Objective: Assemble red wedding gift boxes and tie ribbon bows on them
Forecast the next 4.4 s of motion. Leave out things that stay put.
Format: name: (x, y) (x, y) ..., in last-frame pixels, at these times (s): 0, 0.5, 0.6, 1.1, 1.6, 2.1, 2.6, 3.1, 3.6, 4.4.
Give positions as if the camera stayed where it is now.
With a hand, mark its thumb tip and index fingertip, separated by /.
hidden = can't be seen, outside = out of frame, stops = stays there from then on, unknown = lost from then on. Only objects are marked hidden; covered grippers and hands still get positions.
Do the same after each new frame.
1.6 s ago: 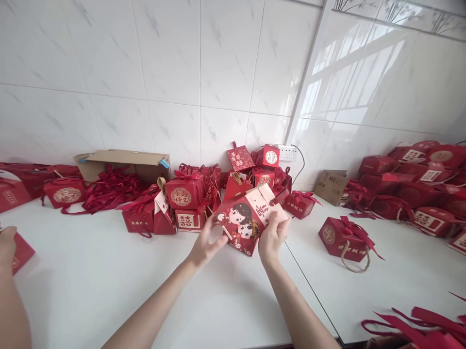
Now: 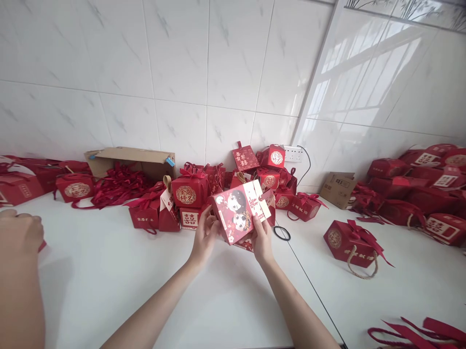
cartoon couple gift box with red strap: (240, 211) (241, 213) (239, 213) (236, 220) (235, 225) (322, 330) hidden hidden hidden hidden
left hand: (218, 218)/(214, 205) (229, 236)/(225, 211) (230, 237)/(223, 209) (229, 239)/(223, 210) (230, 253)/(227, 222) (279, 279)/(285, 277) unknown
right hand: (253, 215)/(249, 212) (253, 217)/(250, 216) (251, 217)/(250, 214) (254, 210)/(245, 213) (261, 214)/(253, 213) outside unknown

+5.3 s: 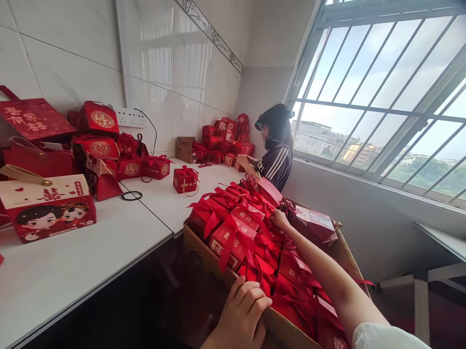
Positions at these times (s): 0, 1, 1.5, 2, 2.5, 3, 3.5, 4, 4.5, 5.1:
cartoon couple gift box with gold strap: (49, 207) (49, 207) (49, 207) (49, 207) (56, 220) (40, 239) (32, 247) (26, 255) stops

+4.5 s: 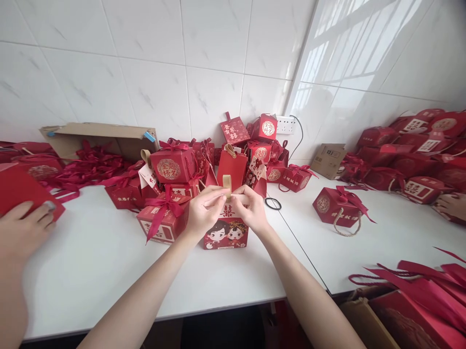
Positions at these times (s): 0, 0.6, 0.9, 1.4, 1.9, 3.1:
cartoon couple gift box with gold strap: (225, 227) (225, 227) (225, 226) (226, 226) (221, 229) (263, 217)
left hand: (225, 197)/(230, 192) (227, 197)/(229, 187) (228, 195)/(231, 191) (225, 198)/(230, 189) (224, 198)/(232, 190) (224, 211)/(229, 185)
right hand: (232, 197)/(235, 202) (231, 197)/(235, 201) (231, 198)/(234, 201) (232, 199)/(234, 200) (229, 197)/(235, 202) (280, 214)/(278, 208)

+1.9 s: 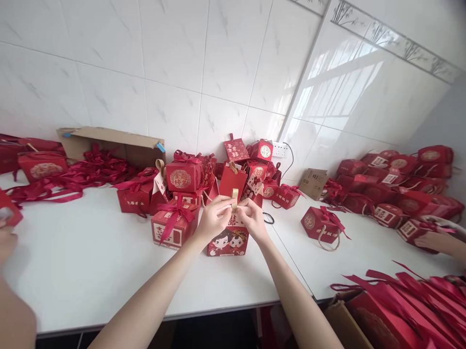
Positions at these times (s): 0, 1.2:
cartoon couple gift box with gold strap: (229, 235) (264, 226)
left hand: (232, 208)/(239, 202) (234, 218)/(236, 197)
right hand: (236, 208)/(240, 213) (278, 225)/(275, 220)

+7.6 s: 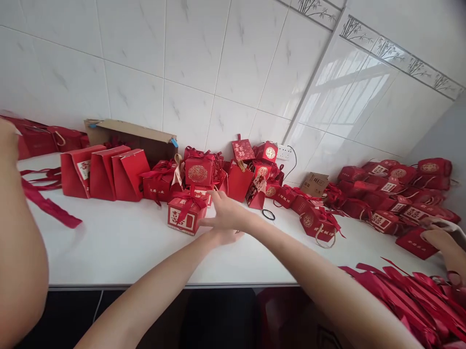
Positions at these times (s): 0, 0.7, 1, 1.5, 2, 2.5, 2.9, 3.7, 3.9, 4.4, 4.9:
red double-happiness box with ribbon bow: (186, 213) (231, 205) (232, 207) (235, 206) (236, 205) (233, 206) (230, 205) stops
left hand: (243, 227)/(243, 218) (246, 218)/(249, 223) (222, 188)/(221, 188) (231, 197)/(226, 203) (230, 196)/(227, 202) (234, 201)/(231, 194) (232, 200)/(228, 195) (231, 202)/(227, 195) (231, 201)/(229, 196) (231, 204)/(231, 204) (230, 203)/(230, 204)
right hand: (197, 225)/(206, 194) (237, 215)/(236, 189) (237, 219)/(240, 189) (238, 216)/(243, 189) (245, 216)/(242, 190) (237, 212)/(240, 190) (226, 215)/(231, 209) (224, 218)/(227, 222) (225, 219)/(228, 225) (222, 221)/(226, 226) (221, 224)/(226, 230)

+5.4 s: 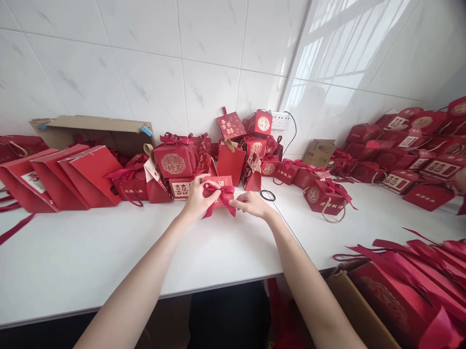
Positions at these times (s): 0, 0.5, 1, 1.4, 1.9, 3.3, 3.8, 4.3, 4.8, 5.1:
red double-happiness box with ribbon bow: (219, 193) (220, 192) (225, 195) (227, 205) (226, 205) (225, 206) (223, 208) (220, 213) (218, 214) (216, 230)
left hand: (218, 190)/(218, 189) (218, 189)/(217, 190) (219, 190)/(219, 188) (222, 189)/(218, 178) (219, 187)/(216, 189) (216, 188)/(218, 186) (215, 189)/(218, 188) (216, 188)/(218, 190) (222, 194)/(223, 198) (219, 210)/(221, 214)
right hand: (228, 200)/(239, 212) (236, 215)/(243, 217) (233, 187)/(240, 199) (238, 183)/(246, 196) (237, 185)/(245, 194) (236, 187)/(246, 195) (219, 198)/(217, 190) (226, 202)/(221, 205) (218, 213)/(213, 199) (224, 231)/(215, 233)

